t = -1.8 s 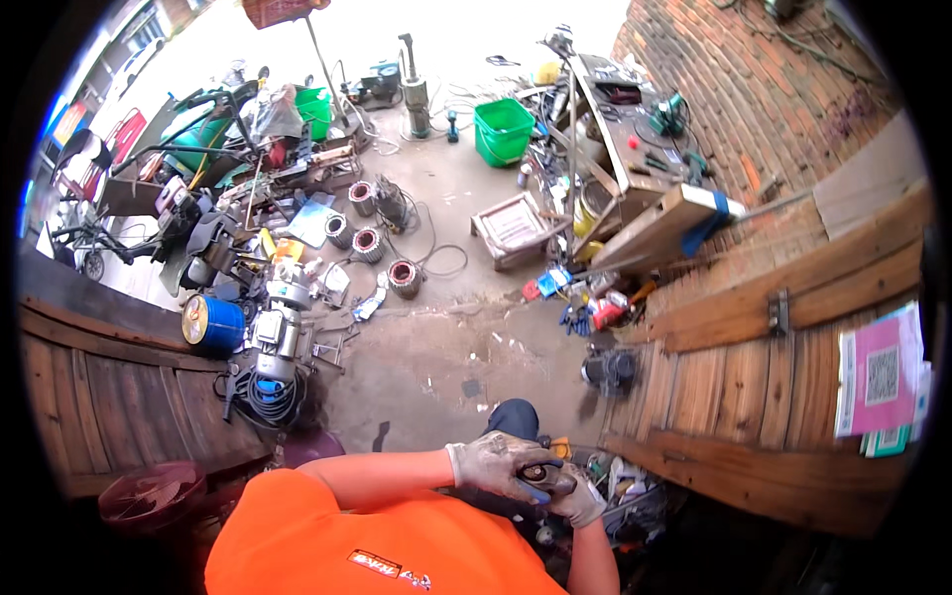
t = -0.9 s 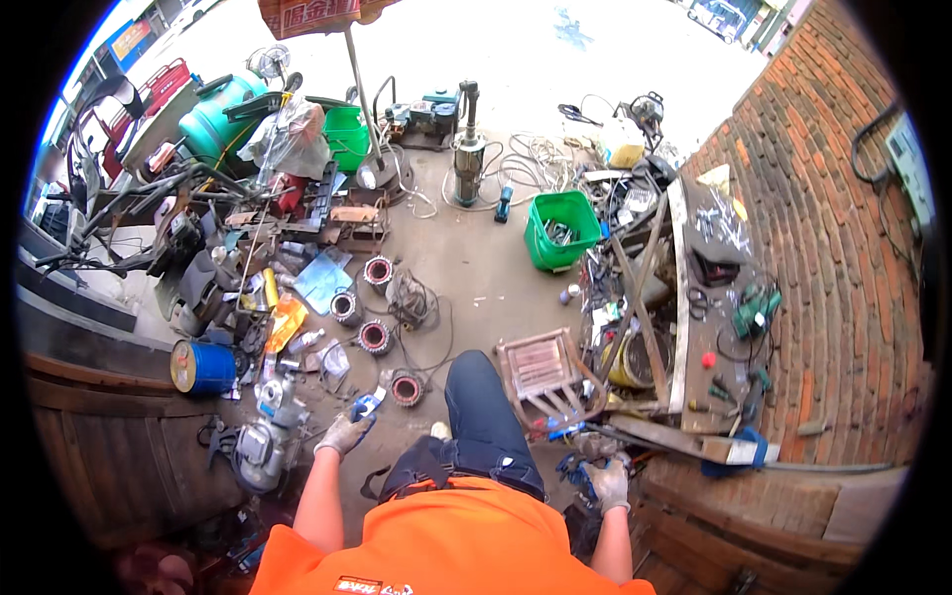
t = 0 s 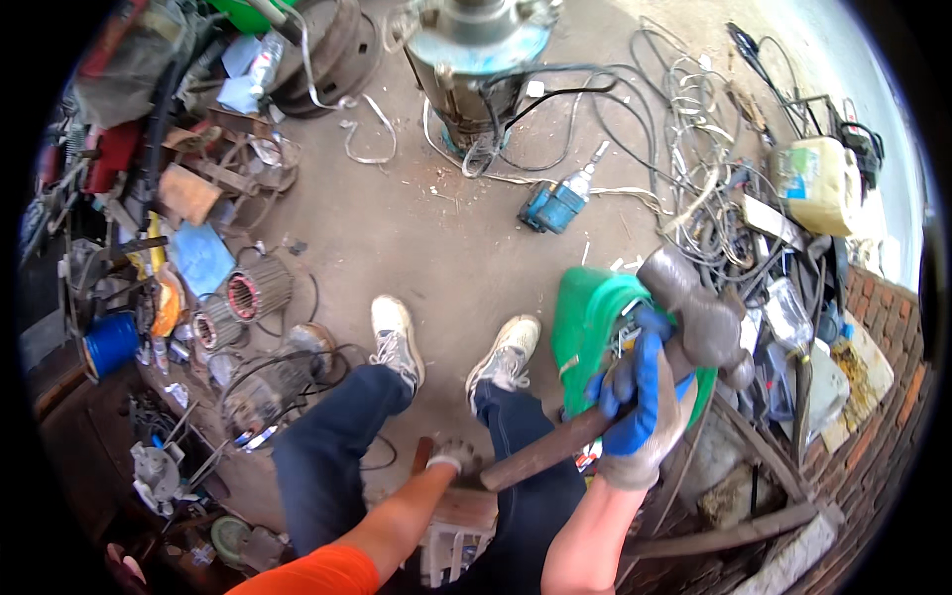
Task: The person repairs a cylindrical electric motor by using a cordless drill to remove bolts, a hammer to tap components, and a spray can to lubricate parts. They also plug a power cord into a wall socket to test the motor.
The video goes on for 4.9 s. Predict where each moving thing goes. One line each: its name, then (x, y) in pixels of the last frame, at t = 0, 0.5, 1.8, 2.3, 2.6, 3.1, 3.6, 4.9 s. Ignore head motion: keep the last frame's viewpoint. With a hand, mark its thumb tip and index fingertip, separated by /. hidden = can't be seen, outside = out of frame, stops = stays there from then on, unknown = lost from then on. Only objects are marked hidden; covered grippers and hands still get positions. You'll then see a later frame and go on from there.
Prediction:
ball-peen hammer: (662, 364) (656, 263) outside (598, 20) (620, 7) (575, 47) (575, 29) (699, 82)
cylindrical pump motor with pipe: (473, 67) (473, 67) (473, 67) (473, 67) (550, 61) (530, 68) (518, 55) (538, 58)
small wooden chair: (454, 521) (477, 506) hidden hidden hidden hidden hidden hidden
left hand: (477, 458)/(470, 447) (484, 460)/(477, 451) (377, 91)/(371, 89) unknown
right hand: (657, 340)/(643, 320) (640, 237)/(624, 228) outside (604, 69)/(636, 38) (621, 64)/(640, 25) (590, 97)/(615, 60) (590, 91)/(619, 54) (682, 113)/(711, 102)

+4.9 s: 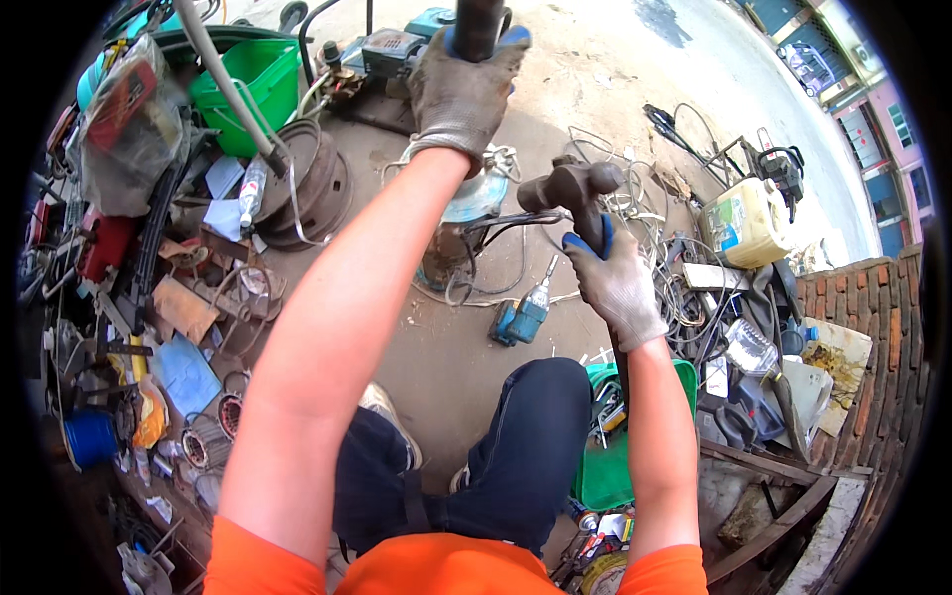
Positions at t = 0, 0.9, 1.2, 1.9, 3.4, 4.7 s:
ball-peen hammer: (583, 211) (548, 148) (606, 232) (507, 415) hidden hidden
blue cordless drill: (522, 317) (522, 317) (522, 317) (522, 317) (599, 230) (560, 175)
cylindrical pump motor with pipe: (469, 208) (459, 193) (452, 196) (453, 197) (363, 200) (363, 200)
left hand: (531, 40)/(491, 36) (519, 58)/(512, 67) (526, 53)/(523, 56) (460, 19)/(473, 17) (526, 244)/(492, 181) (481, 207)/(486, 185)
right hand: (572, 240)/(595, 221) (566, 179)/(572, 165) (589, 265)/(609, 255) (496, 419)/(515, 413) (571, 241)/(583, 203) (554, 179)/(546, 183)

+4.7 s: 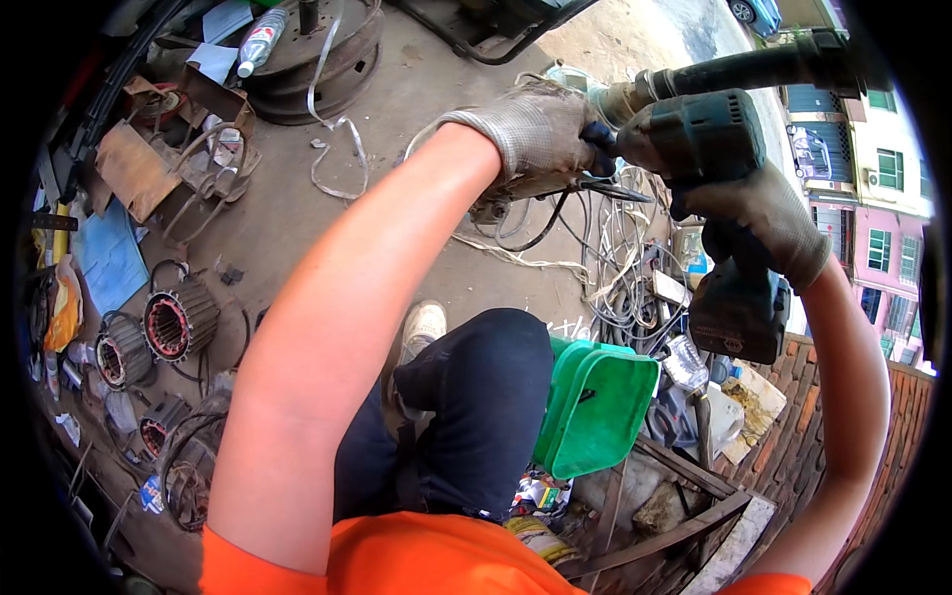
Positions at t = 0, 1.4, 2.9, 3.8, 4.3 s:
left hand: (589, 171)/(589, 149) (579, 175)/(579, 158) stops
right hand: (706, 200)/(688, 195) (698, 225)/(685, 200) (691, 215)/(680, 192) (680, 209)/(676, 182) (685, 203)/(679, 182)

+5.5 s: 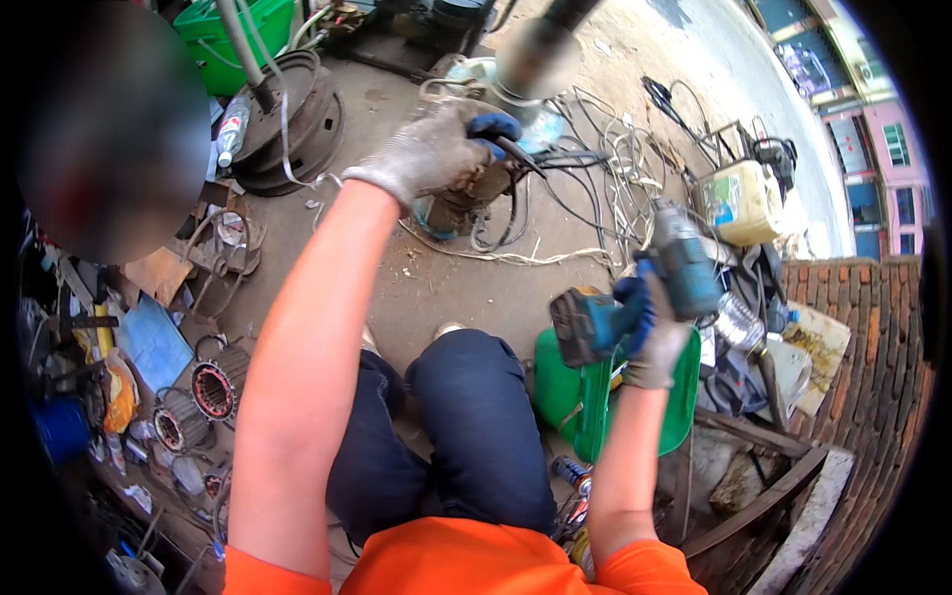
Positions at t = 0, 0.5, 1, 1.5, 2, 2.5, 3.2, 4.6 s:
blue cordless drill: (643, 295) (561, 304) stops
cylindrical pump motor with pipe: (498, 141) (498, 141) (498, 141) (498, 141) (498, 141) (498, 141) (453, 145) hidden
small metal socket bit: (513, 152) (518, 150) (496, 119) (561, 156) (512, 363) (520, 385) (508, 418) (508, 418)
left hand: (489, 156)/(504, 135) (486, 146)/(499, 120) (502, 93)/(501, 57) (511, 137)/(542, 105) (403, 299)/(393, 293) outside outside unknown
right hand: (648, 271)/(662, 251) (568, 298)/(572, 294) (513, 317)/(505, 315) (557, 190)/(565, 158) (511, 375)/(512, 378) (509, 393)/(522, 393) (579, 386)/(604, 367) (676, 461)/(678, 448)

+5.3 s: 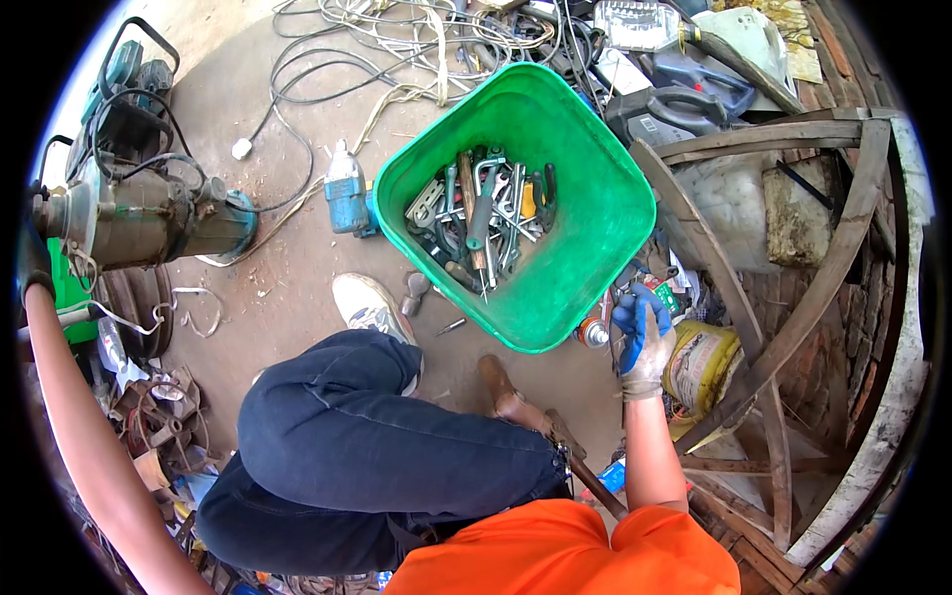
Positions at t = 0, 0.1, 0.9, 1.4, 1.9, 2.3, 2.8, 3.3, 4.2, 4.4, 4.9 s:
wooden-handled scraper tool: (469, 201) (469, 201) (469, 201) (486, 199) (501, 198) (535, 166) (244, 229) (252, 239) (268, 253) (281, 244) (282, 245)
right hand: (646, 301)/(639, 289) (651, 291)/(645, 278) (474, 187)/(473, 174) (485, 207)/(475, 166) (494, 196)/(513, 182) (515, 114)/(501, 113) (188, 244)/(180, 218) (197, 248)/(183, 217) (233, 244)/(226, 207) (240, 241)/(240, 207) (234, 234)/(236, 207)

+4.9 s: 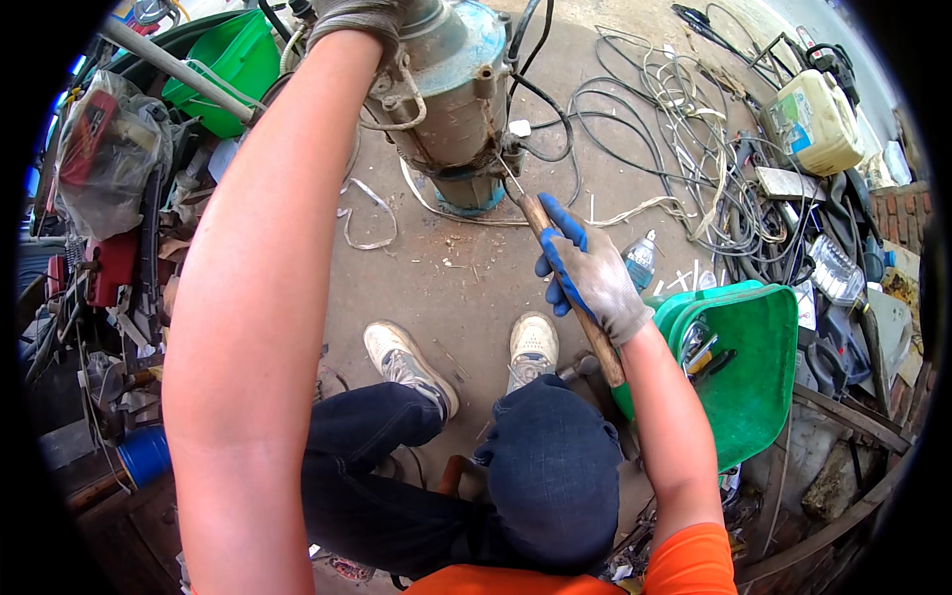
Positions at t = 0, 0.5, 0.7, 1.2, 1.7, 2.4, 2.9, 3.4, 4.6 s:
wooden-handled scraper tool: (565, 275) (557, 275) (533, 282) (463, 293) (498, 284) (596, 253) (516, 194) (520, 180) (517, 168)
right hand: (552, 237)/(547, 206) (532, 230)/(529, 226) (525, 231)/(513, 215) (490, 200)/(461, 208) (498, 212)/(505, 189) (524, 190)/(526, 166) (513, 197)/(517, 165) (513, 193)/(513, 169) (518, 190)/(514, 187)

